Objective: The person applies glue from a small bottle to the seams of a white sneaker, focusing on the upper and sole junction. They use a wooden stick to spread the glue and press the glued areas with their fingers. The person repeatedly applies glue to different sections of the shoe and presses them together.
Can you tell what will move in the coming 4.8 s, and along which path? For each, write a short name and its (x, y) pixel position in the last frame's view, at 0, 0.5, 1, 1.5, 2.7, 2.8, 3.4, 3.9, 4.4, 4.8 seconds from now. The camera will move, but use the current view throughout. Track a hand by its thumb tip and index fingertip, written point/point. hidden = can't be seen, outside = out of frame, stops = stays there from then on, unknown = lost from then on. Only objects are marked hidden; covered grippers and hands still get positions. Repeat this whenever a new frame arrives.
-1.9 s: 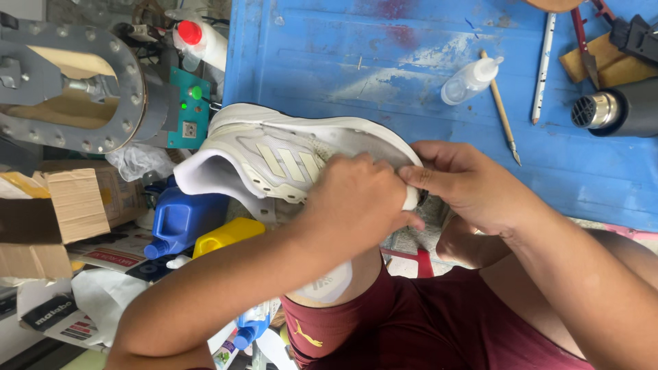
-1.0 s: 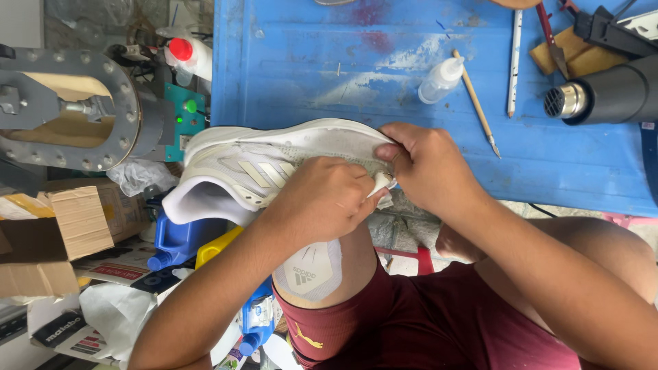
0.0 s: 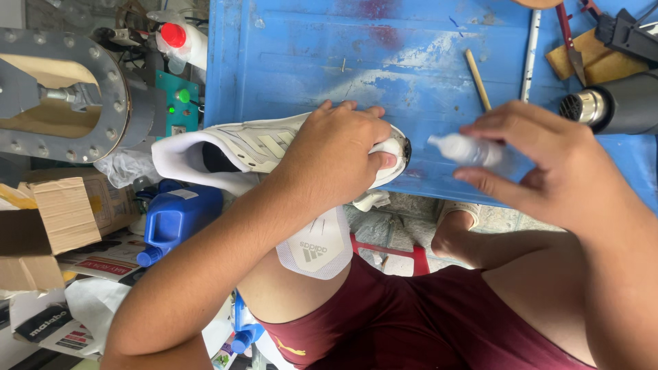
white sneaker: (272, 152) (273, 144) (281, 129) (279, 129) (279, 128) (280, 129) (286, 137) (316, 186) (346, 229) (360, 252)
small clear squeeze bottle: (475, 152) (450, 173) (460, 141) (448, 148) (451, 139) (455, 129) (476, 89) stops
left hand: (391, 160)/(383, 143) (391, 145)/(375, 137) (404, 105)/(381, 93) (404, 106)/(377, 91) (401, 97)/(378, 95) (402, 101)/(376, 99) (399, 112)/(385, 91) (416, 121)/(375, 92) (359, 186)/(331, 185) (359, 205)/(335, 213)
right hand: (464, 177)/(467, 134) (444, 194)/(448, 154) (443, 157)/(456, 117) (434, 160)/(452, 124) (439, 150)/(456, 115) (446, 149)/(460, 111) (458, 108)/(495, 71) (429, 162)/(437, 111) (364, 169)/(347, 150) (363, 168)/(360, 169)

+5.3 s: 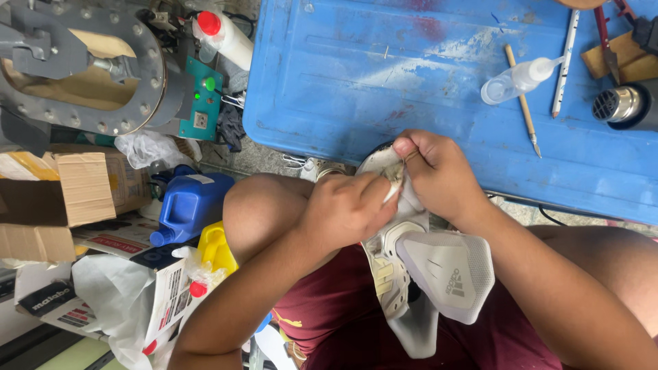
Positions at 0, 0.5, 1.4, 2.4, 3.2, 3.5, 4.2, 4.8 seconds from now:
white sneaker: (396, 236) (384, 202) (372, 212) (379, 267) (368, 268) (366, 266) (372, 266) (380, 267)
left hand: (397, 192)/(378, 195) (397, 168)/(381, 137) (371, 175)/(382, 156) (382, 221)/(380, 198) (382, 268)/(369, 266) (389, 275)/(373, 273) (386, 243)/(384, 212) (380, 255)/(392, 238)
right hand: (398, 141)/(394, 151) (407, 135)/(393, 130) (398, 146)/(383, 135) (384, 196)/(373, 189) (364, 184)/(371, 184) (363, 177)/(374, 177) (394, 214)/(383, 203) (385, 212)/(388, 196)

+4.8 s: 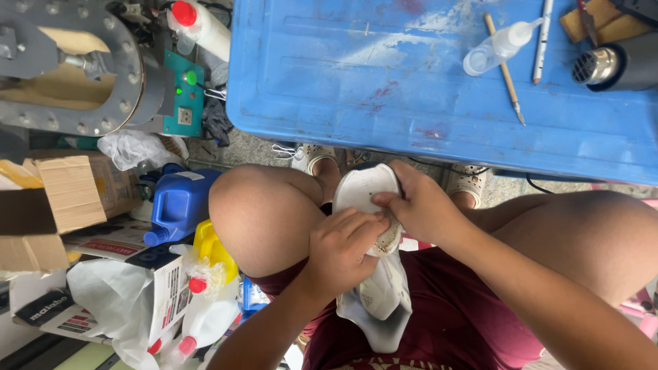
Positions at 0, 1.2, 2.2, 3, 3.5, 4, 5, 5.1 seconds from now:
white sneaker: (375, 252) (372, 251) (374, 234) (362, 225) (360, 229) (372, 216) (384, 199) (383, 199)
left hand: (374, 240)/(385, 221) (375, 261)/(378, 220) (377, 276)/(383, 263) (320, 221)/(326, 204) (295, 191)/(318, 176) (322, 171)/(326, 146) (321, 181)/(297, 144) (318, 195)/(298, 165)
right hand: (377, 196)/(379, 180) (391, 223)/(377, 205) (367, 209)/(374, 200) (396, 207)/(371, 187) (404, 220)/(378, 196) (419, 224)/(396, 187) (434, 205)/(408, 173) (431, 205)/(407, 174)

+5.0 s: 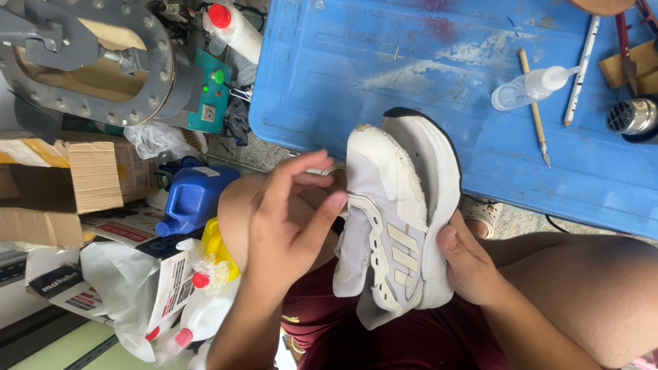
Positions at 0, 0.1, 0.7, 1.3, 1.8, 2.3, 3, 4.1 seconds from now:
white sneaker: (399, 216) (398, 216) (399, 218) (372, 232) (352, 235) (189, 108) (231, 103) (281, 117)
left hand: (341, 195)/(322, 158) (338, 209)/(321, 179) (401, 206)/(399, 172) (354, 256)/(374, 223) (335, 241)/(340, 235) (210, 152)/(201, 154) (260, 150)/(250, 143) (291, 184)/(283, 149)
right hand: (450, 229)/(426, 193) (447, 228)/(425, 193) (440, 235)/(423, 194) (399, 227)/(384, 190) (356, 232)/(364, 206) (244, 118)/(237, 89) (255, 72)/(264, 49) (517, 106)/(606, 52)

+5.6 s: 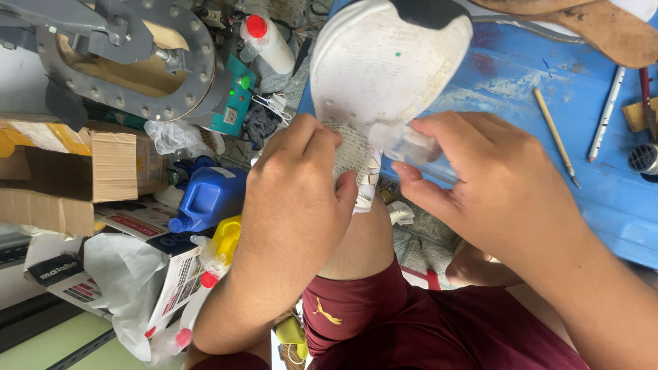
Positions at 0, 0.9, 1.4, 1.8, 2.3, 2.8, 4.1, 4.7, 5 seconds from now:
white sneaker: (360, 118) (366, 119) (372, 119) (370, 119) (366, 112) (313, 98) (323, 113) (294, 167) (291, 186)
small clear squeeze bottle: (413, 150) (435, 162) (420, 156) (437, 167) (481, 148) (539, 126) stops
left hand: (349, 177)/(337, 144) (347, 176)/(341, 144) (349, 179)/(344, 152) (347, 177)/(345, 149) (369, 173)/(341, 142) (327, 160)/(322, 140) (338, 169)/(336, 137) (306, 170)/(261, 155) (295, 194)/(259, 171)
right hand: (399, 173)/(425, 131) (414, 183)/(444, 146) (404, 180)/(431, 143) (420, 185)/(448, 149) (473, 171)/(490, 133) (540, 165)/(597, 137) (355, 56)/(365, 40) (319, 149)/(340, 121) (314, 170)/(323, 141)

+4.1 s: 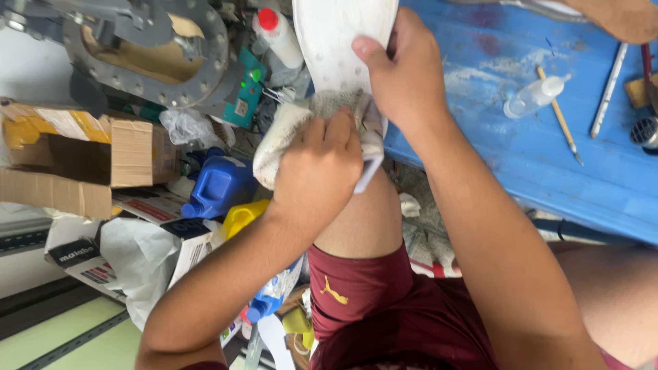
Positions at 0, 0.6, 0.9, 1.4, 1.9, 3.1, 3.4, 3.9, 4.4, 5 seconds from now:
white sneaker: (329, 98) (301, 145) (298, 163) (333, 137) (345, 130) (332, 141) (333, 142) (350, 141) (370, 125) (341, 128)
left hand: (342, 151)/(341, 119) (312, 149)/(270, 136) (301, 171)/(268, 150) (316, 182)/(306, 133) (345, 195)/(314, 133) (364, 201)/(345, 189) (368, 218)/(353, 207) (300, 185)/(331, 153) (359, 178)/(355, 134) (372, 187)/(358, 166)
right hand: (360, 45)/(371, 30) (325, 124)/(346, 99) (320, 147)/(330, 120) (333, 123)/(339, 89) (329, 126)/(331, 93) (323, 95)/(325, 71) (321, 73)/(320, 55) (341, 131)/(334, 104) (340, 126)/(335, 97) (328, 124)/(332, 98)

